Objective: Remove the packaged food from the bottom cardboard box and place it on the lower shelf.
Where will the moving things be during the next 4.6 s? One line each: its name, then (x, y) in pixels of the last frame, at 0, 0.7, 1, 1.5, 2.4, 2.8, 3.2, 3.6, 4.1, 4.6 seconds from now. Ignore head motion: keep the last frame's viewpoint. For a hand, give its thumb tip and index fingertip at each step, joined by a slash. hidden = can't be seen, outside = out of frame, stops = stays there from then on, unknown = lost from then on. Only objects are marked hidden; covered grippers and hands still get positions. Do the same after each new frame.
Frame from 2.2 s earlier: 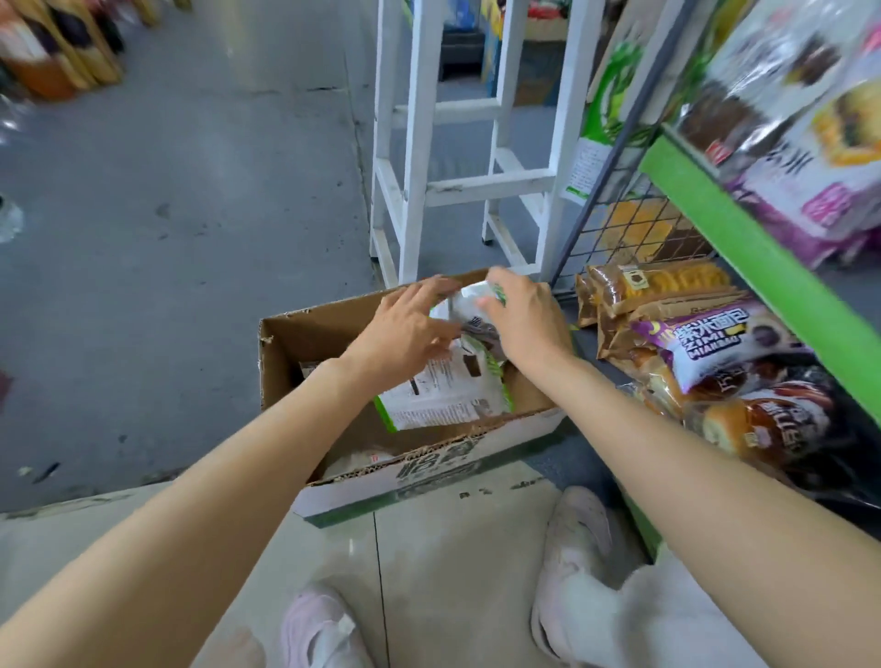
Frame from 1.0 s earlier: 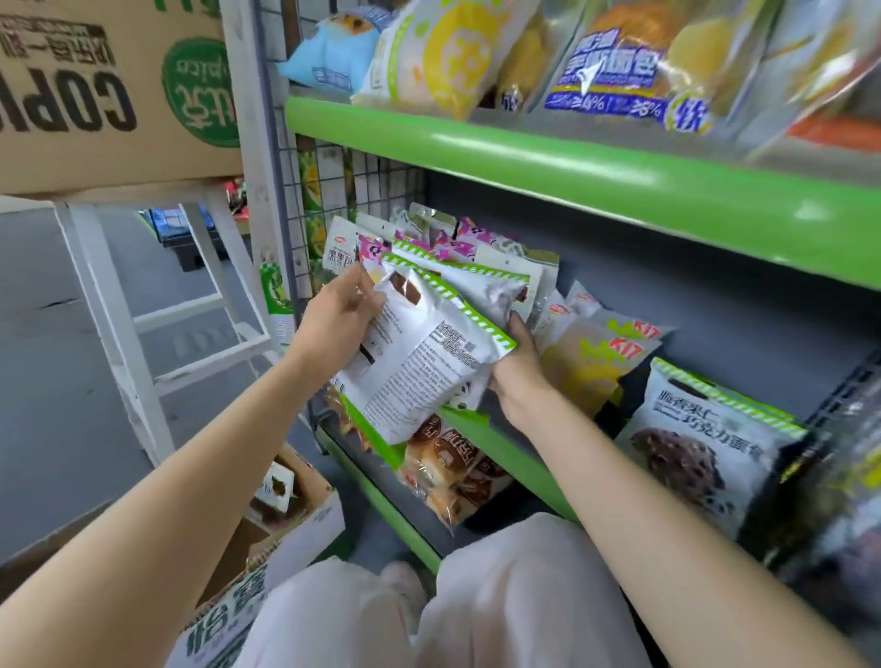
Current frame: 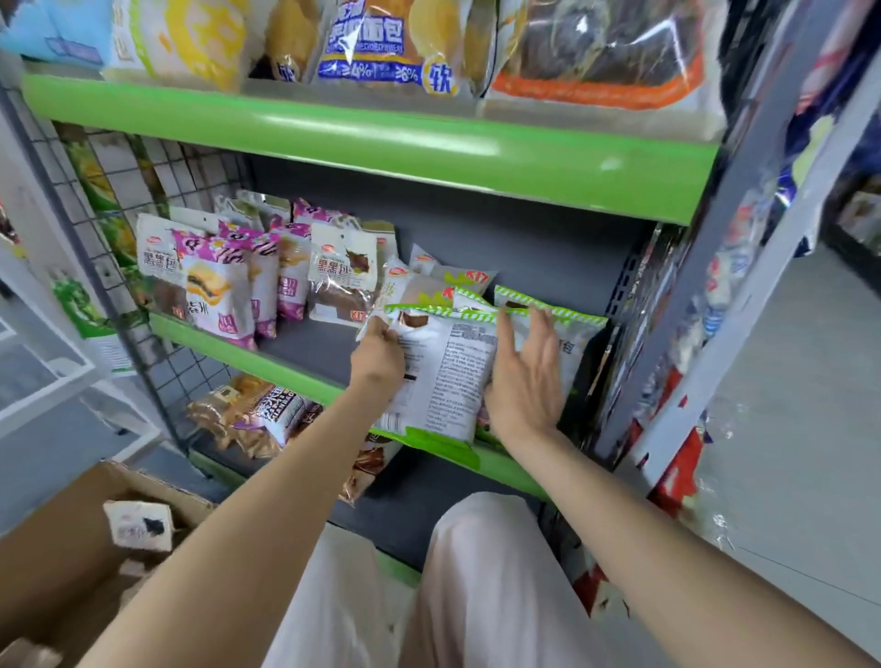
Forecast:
white chocolate bread bag with green trim: (438, 383) (469, 366) (486, 370) (506, 377) (518, 369) stops
white chocolate bread bag with green trim: (498, 365) (563, 354) stops
white and clear dark bun packet: (140, 540) (140, 540) (140, 540) (140, 540) (119, 530) (109, 526) (129, 549) (76, 588) (32, 482) (186, 345)
white and clear dark bun packet: hidden hidden hidden hidden hidden outside outside outside outside (56, 360)
left hand: (382, 333)/(393, 338) (474, 348)/(463, 345) (490, 421)/(443, 331) (492, 414)/(453, 345) (223, 372)/(222, 386) (82, 546)/(55, 566) (39, 641)/(20, 634) outside outside (6, 328)/(12, 340)
right hand: (502, 372)/(504, 302) (500, 300)/(492, 298) (476, 332)/(502, 288) (499, 373)/(481, 311) (275, 380)/(274, 376) (117, 518)/(127, 512) (135, 542)/(138, 535) (87, 556)/(78, 557) (22, 461)/(44, 459) (197, 306)/(201, 280)

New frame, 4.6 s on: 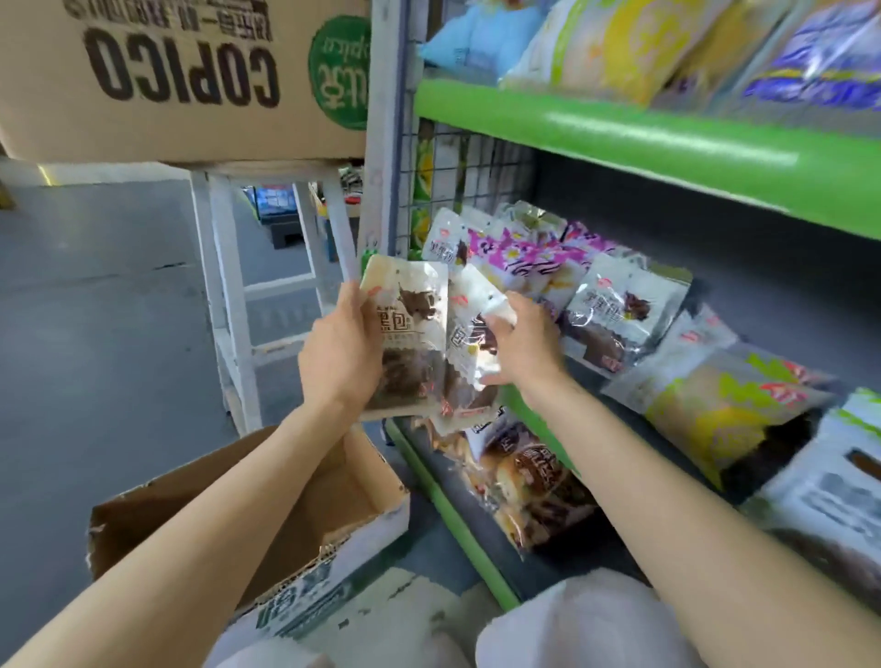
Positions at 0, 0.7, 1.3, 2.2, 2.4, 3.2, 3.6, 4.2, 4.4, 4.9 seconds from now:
white and clear dark bun packet: (471, 347) (587, 323) (617, 301) stops
white and clear dark bun packet: (403, 337) (509, 323) (542, 311) (560, 338) (561, 328) stops
white and yellow pineapple bread bag: hidden hidden hidden hidden hidden (224, 633) (240, 571) (391, 371) (474, 332) (668, 395)
left hand: (367, 292)/(363, 301) (481, 279)/(487, 279) (520, 270)/(502, 269) (523, 342)/(522, 330) (467, 355)/(478, 349) (205, 598)/(192, 616) (210, 538)/(206, 572) (395, 430)/(359, 339) (505, 347)/(461, 300) (635, 387)/(600, 286)
right hand: (494, 313)/(500, 288) (603, 321)/(616, 286) (546, 354)/(561, 322) (576, 359)/(626, 319) (513, 353)/(512, 341) (226, 600)/(248, 590) (242, 540)/(262, 544) (435, 369)/(436, 379) (533, 301)/(513, 321) (684, 422)/(699, 347)

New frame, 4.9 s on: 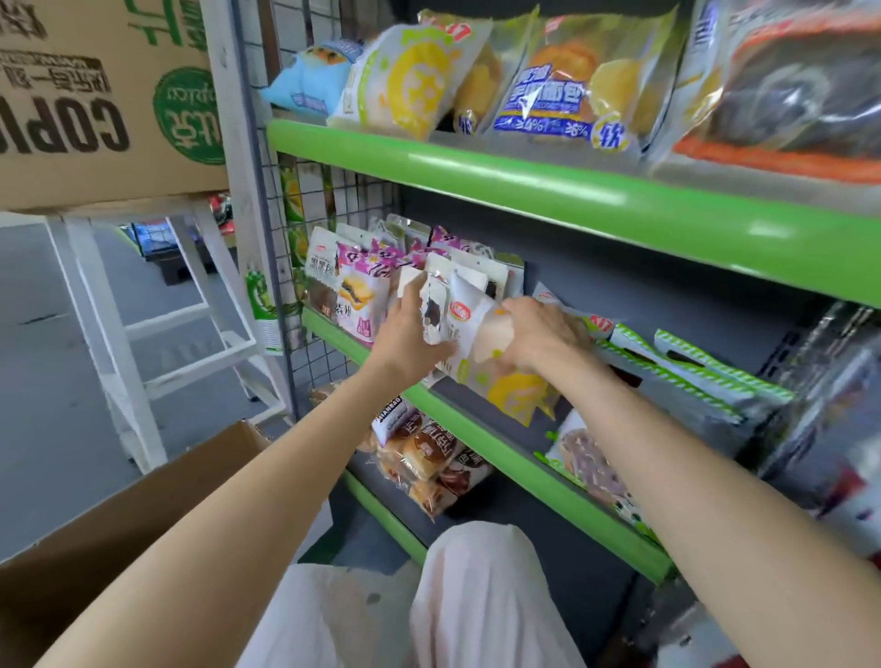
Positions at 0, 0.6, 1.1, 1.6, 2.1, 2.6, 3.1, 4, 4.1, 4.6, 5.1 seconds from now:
white and yellow pineapple bread bag: (493, 351) (504, 368) (502, 381) (463, 363) stops
left hand: (456, 347)/(424, 275) (470, 343)/(479, 305) (465, 359)/(482, 320) (301, 291)/(309, 278) (325, 299)/(329, 224) (340, 299)/(357, 231) (360, 316)/(385, 245) (370, 320)/(397, 244) (373, 317)/(397, 240) (383, 321)/(403, 239) (437, 328)/(439, 243)
right hand: (494, 367)/(502, 311) (517, 366)/(519, 315) (507, 358)/(499, 322) (356, 293)/(351, 267) (349, 225)/(358, 218) (367, 233)/(378, 230) (413, 245)/(414, 236) (417, 238)/(425, 237) (417, 243)/(427, 239) (439, 249)/(454, 244) (452, 268)/(457, 271)

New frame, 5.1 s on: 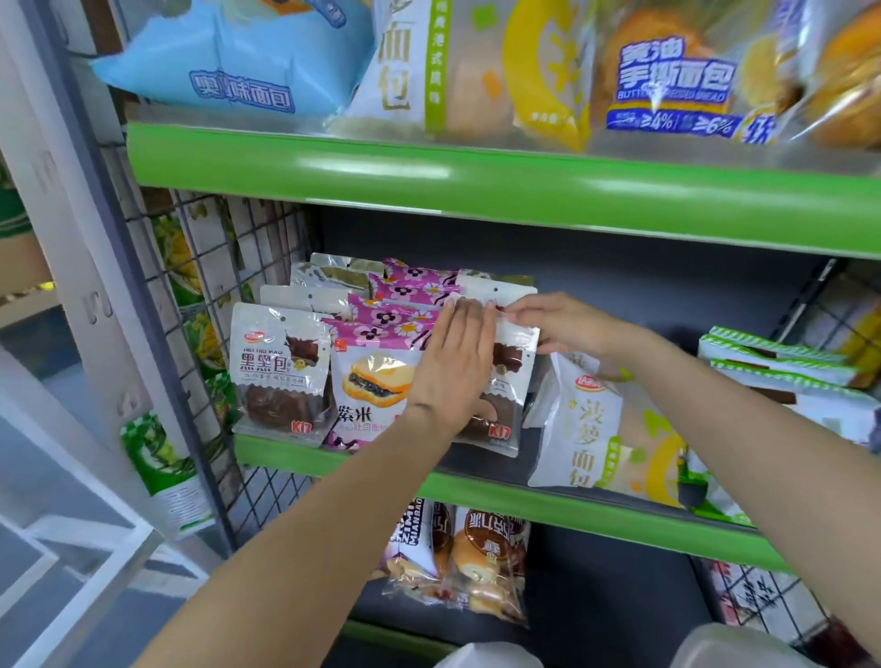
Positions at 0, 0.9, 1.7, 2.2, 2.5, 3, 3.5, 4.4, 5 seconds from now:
white chocolate bread bag with green trim: (785, 441) (785, 441) (785, 441) (785, 441) (785, 441) (785, 441) (785, 441) (785, 441) (785, 464)
white and yellow pineapple bread bag: (608, 434) (608, 434) (620, 428) (620, 427) (626, 424) (622, 410) (619, 407) (625, 400) (608, 393)
white and yellow pineapple bread bag: hidden hidden (583, 328) (585, 325) (587, 322) (578, 321) (584, 310) (589, 313) (592, 307)
left hand: (503, 401)/(484, 291) (553, 397)/(561, 316) (604, 456)/(596, 364) (604, 451)/(596, 361) (596, 442)/(591, 354) (601, 434)/(617, 331) (597, 429)/(604, 335) (613, 425)/(625, 329) (805, 442)/(756, 328)
right hand: (502, 319)/(495, 319) (581, 316)/(574, 287) (593, 332)/(597, 325) (581, 310)/(597, 327) (587, 315)/(600, 333) (600, 309)/(608, 313) (651, 314)/(639, 307) (656, 330)/(632, 303) (804, 344)/(801, 328)

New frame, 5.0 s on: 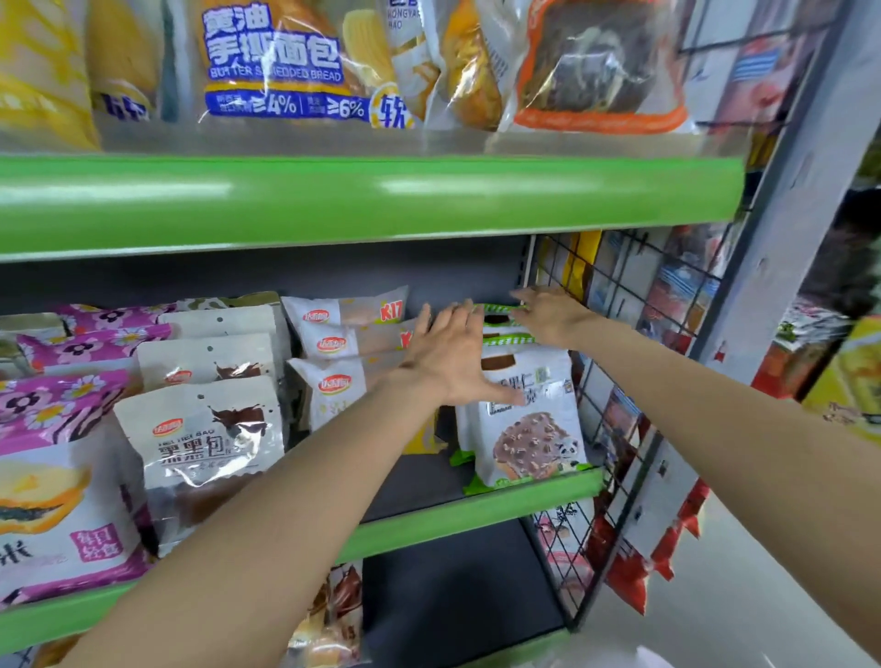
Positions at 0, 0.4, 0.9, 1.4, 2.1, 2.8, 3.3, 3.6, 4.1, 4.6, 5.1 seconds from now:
white chocolate bread bag with green trim: (526, 416) (523, 410) (527, 412) (525, 412) (527, 409) (507, 386) (501, 374) (496, 374) (524, 385) (511, 385) (502, 377)
white chocolate bread bag with green trim: (498, 311) (491, 329) (483, 329) (470, 327) (464, 298) (469, 291) (464, 284) (481, 282) stops
left hand: (526, 397)/(480, 301) (517, 412)/(481, 313) (522, 411)/(480, 341) (523, 411)/(480, 343) (522, 409)/(477, 338) (499, 404)/(482, 298) (496, 395)/(476, 283) (459, 397)/(399, 303) (453, 348)/(428, 306) (454, 300)/(437, 297) (471, 286)/(466, 259)
right hand: (519, 305)/(520, 289) (486, 319)/(498, 333) (493, 323)/(494, 331) (477, 320)/(491, 322) (469, 308)/(499, 283) (477, 286)/(508, 284) (488, 270)/(509, 256) (439, 308)/(451, 294) (475, 317)/(489, 276) (467, 384)/(502, 303) (462, 385)/(496, 314)

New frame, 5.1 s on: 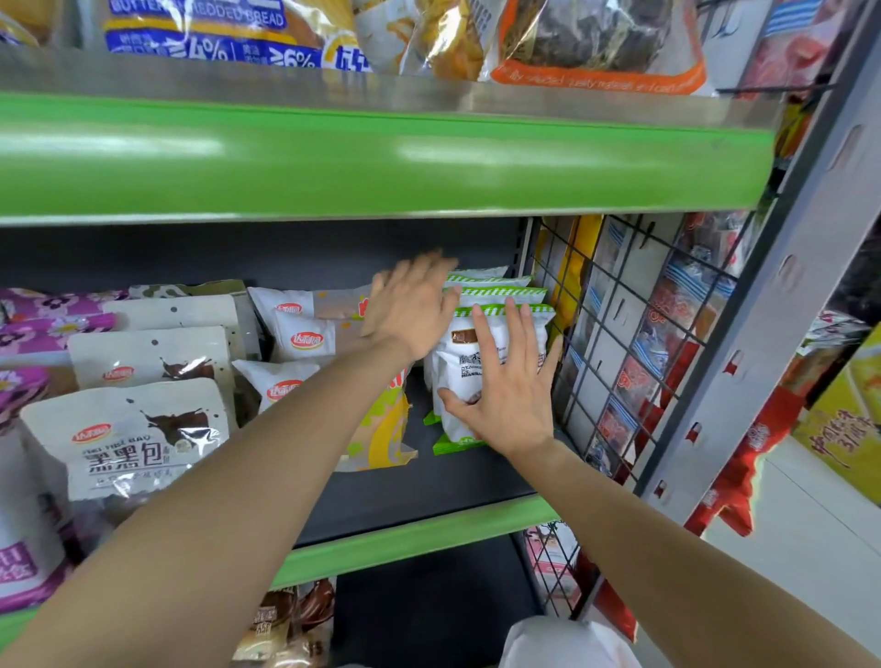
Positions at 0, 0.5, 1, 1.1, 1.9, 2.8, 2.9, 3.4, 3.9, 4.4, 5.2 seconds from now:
left hand: (453, 279)/(450, 249) (455, 296)/(446, 268) (408, 382)/(401, 312) (383, 436)/(388, 320) (386, 395)/(378, 310) unknown
right hand: (442, 389)/(481, 311) (445, 383)/(500, 301) (426, 368)/(437, 276) (434, 385)/(433, 277) (410, 334)/(399, 262) outside unknown

